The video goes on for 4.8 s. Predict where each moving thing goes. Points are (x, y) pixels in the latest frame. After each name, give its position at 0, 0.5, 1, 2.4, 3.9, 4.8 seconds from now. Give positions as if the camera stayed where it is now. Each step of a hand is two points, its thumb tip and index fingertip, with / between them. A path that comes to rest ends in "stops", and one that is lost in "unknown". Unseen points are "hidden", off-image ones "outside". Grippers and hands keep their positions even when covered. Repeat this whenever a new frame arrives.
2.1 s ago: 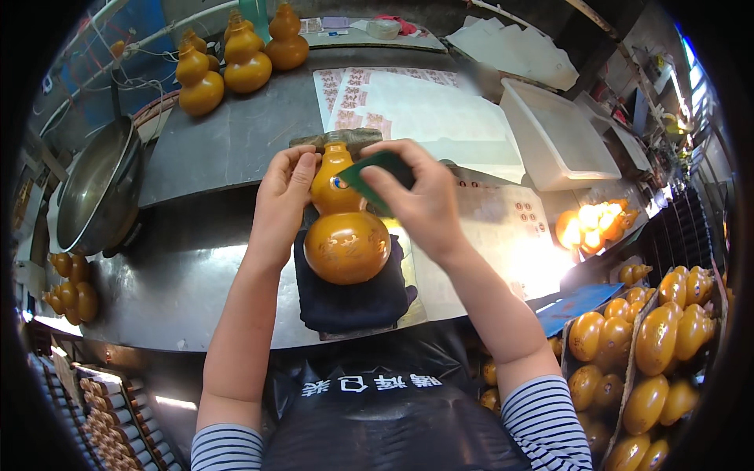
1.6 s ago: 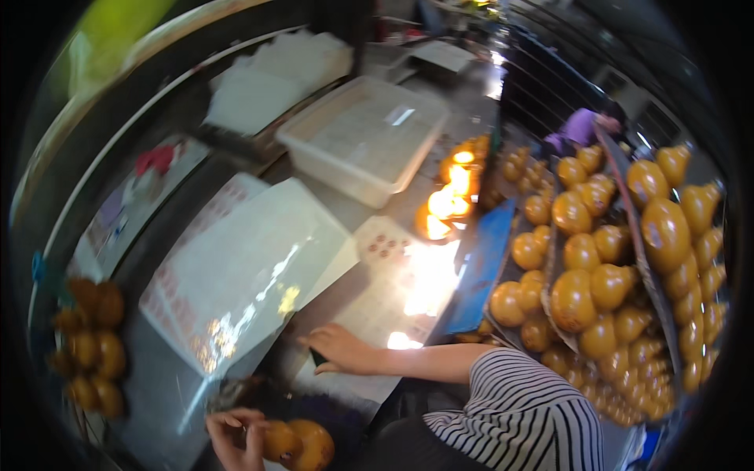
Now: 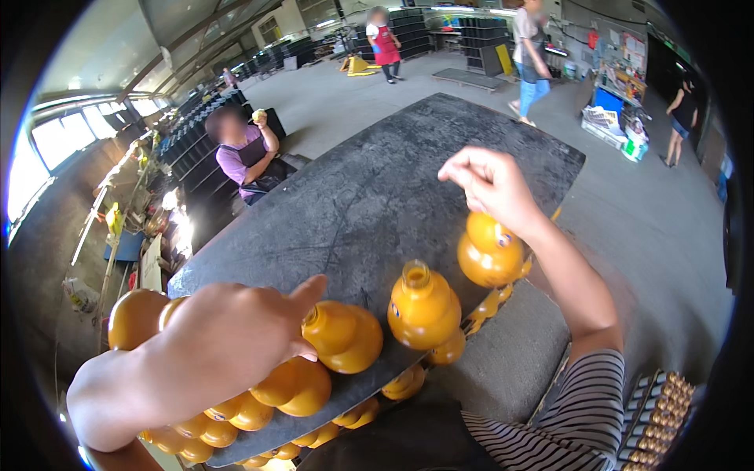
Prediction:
pair of yellow gourd bottles: (456, 280) (447, 287) (456, 119) (434, 121) stops
pair of yellow gourd bottles: (316, 357) (325, 343) (352, 156) (387, 120) stops
pair of yellow gourd bottles: hidden hidden (296, 283) (296, 283) (431, 211) (524, 166)
pair of yellow gourd bottles: hidden hidden (317, 334) (317, 334) (275, 395) (458, 158)
left hand: (301, 352)/(302, 289) (309, 308)/(306, 296) (371, 95)/(353, 100) (405, 87)/(392, 88) (233, 364)/(224, 354) (460, 125)/(439, 117)
right hand: (446, 184)/(442, 184) (422, 262)/(425, 244) (417, 82)/(424, 80) (417, 70)/(414, 75) (364, 181)/(361, 164) (512, 106)/(504, 103)

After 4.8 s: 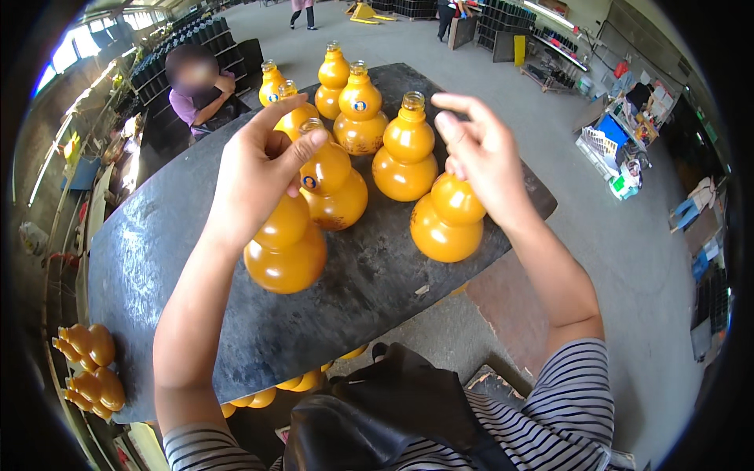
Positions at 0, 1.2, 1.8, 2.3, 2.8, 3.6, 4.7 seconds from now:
pair of yellow gourd bottles: (87, 346) (87, 346) (93, 337) (192, 176) (251, 146) (209, 165) hidden
pair of yellow gourd bottles: (94, 392) (94, 392) (103, 403) (86, 274) (180, 181) (170, 197) hidden
left hand: (321, 139)/(307, 116) (53, 373)/(53, 370) (83, 381)/(80, 378) (65, 220)/(66, 220) (175, 116)/(168, 127) (138, 136)/(133, 126) (131, 425)/(130, 420)
right hand: (438, 118)/(433, 107) (58, 320)/(53, 295) (60, 335)/(60, 320) (144, 129)/(162, 127) (218, 95)/(234, 93) (188, 73)/(193, 74) (57, 332)/(59, 332)

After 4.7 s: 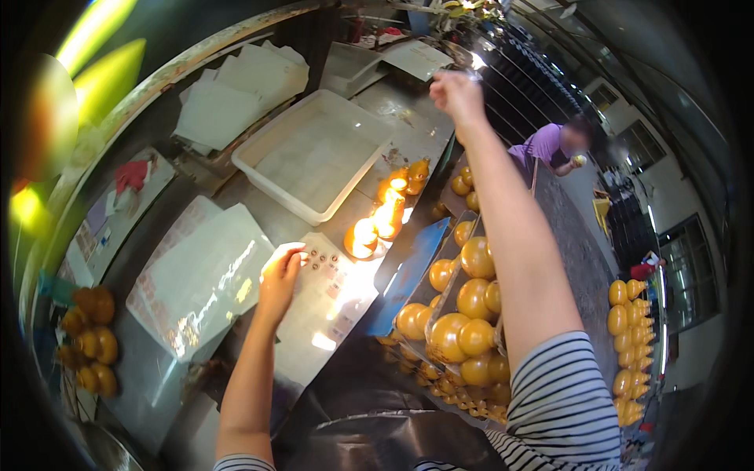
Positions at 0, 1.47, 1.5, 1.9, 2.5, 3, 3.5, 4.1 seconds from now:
pair of yellow gourd bottles: (402, 186) (445, 125) (458, 121) (645, 286) (619, 383) (625, 387) stops
pair of yellow gourd bottles: (372, 230) (364, 201) (375, 197) (608, 236) (627, 343) (621, 370) stops
left hand: (305, 258)/(308, 249) (399, 190)/(397, 179) (403, 182)/(402, 171) (617, 156)/(614, 141) (645, 333)/(643, 323) (653, 362)/(655, 350) (655, 368)/(661, 360) (178, 418)/(174, 403)
right hand: (441, 79)/(432, 79) (462, 79)/(467, 86) (472, 72)/(476, 80) (665, 215)/(656, 215) (643, 352)/(639, 356) (649, 377)/(647, 373) (647, 396)/(650, 388) (403, 409)/(386, 389)

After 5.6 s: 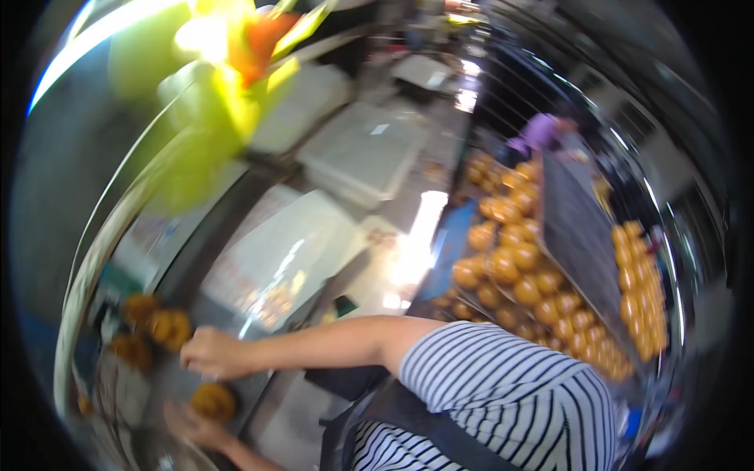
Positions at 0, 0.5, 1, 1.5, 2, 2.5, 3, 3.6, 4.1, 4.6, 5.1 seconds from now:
left hand: (181, 409)/(172, 403) (383, 281)/(375, 269) (620, 226)/(619, 217) (633, 258)/(639, 264) (623, 329)/(627, 323) (594, 370)/(594, 366) (589, 372)/(588, 369) (584, 375)/(583, 373) (576, 375)/(573, 372) (561, 361)/(557, 359) (562, 377)/(557, 376)
right hand: (197, 373)/(194, 370) (518, 309)/(513, 305) (607, 312)/(608, 307) (610, 353)/(612, 346) (610, 390)/(609, 386) (608, 400)/(609, 395) (610, 401)/(610, 398) (608, 405)/(607, 402) (608, 401)/(607, 398) (612, 381)/(611, 377) (615, 381)/(613, 378)

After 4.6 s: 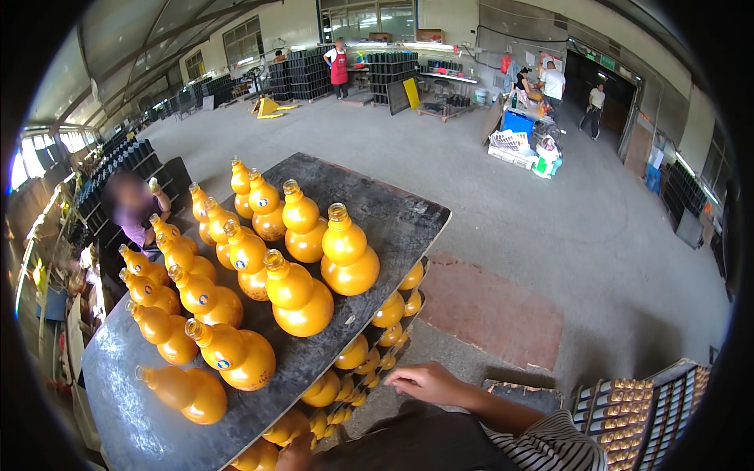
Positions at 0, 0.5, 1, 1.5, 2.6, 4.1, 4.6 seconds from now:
left hand: (316, 446)/(315, 443) (347, 442)/(346, 442) (369, 454)/(367, 455) outside outside outside outside
right hand: (397, 385)/(389, 381) (409, 361)/(401, 361) (420, 370)/(413, 370) (378, 457)/(374, 457) outside outside outside

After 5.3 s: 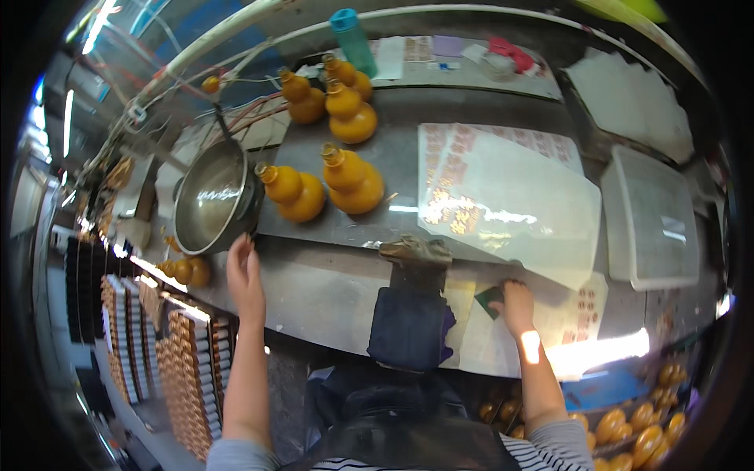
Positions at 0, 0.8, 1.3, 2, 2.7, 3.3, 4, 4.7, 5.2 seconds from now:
green plastic scraper: (489, 300) (503, 380) (512, 331) (532, 323) (534, 397) (590, 337) (601, 343) (568, 343) hidden
yellow gourd-shaped bottle: (293, 193) (209, 216) (209, 204) (211, 195) (194, 180) (269, 266) (416, 303) stops
left hand: (253, 254)/(246, 238) (179, 171)/(172, 158) (209, 197)/(202, 190) (194, 193)/(188, 200) (170, 160)/(163, 165) (199, 240)/(201, 212) (383, 228)/(389, 214) (373, 308)/(385, 304) (432, 359)/(432, 354)
right hand: (493, 304)/(504, 289) (515, 368)/(527, 366) (523, 329)/(538, 320) (543, 324)/(557, 314) (564, 375)/(548, 376) (596, 311)/(612, 316) (604, 318)/(607, 323) (581, 310)/(582, 310) (442, 364)/(451, 351)

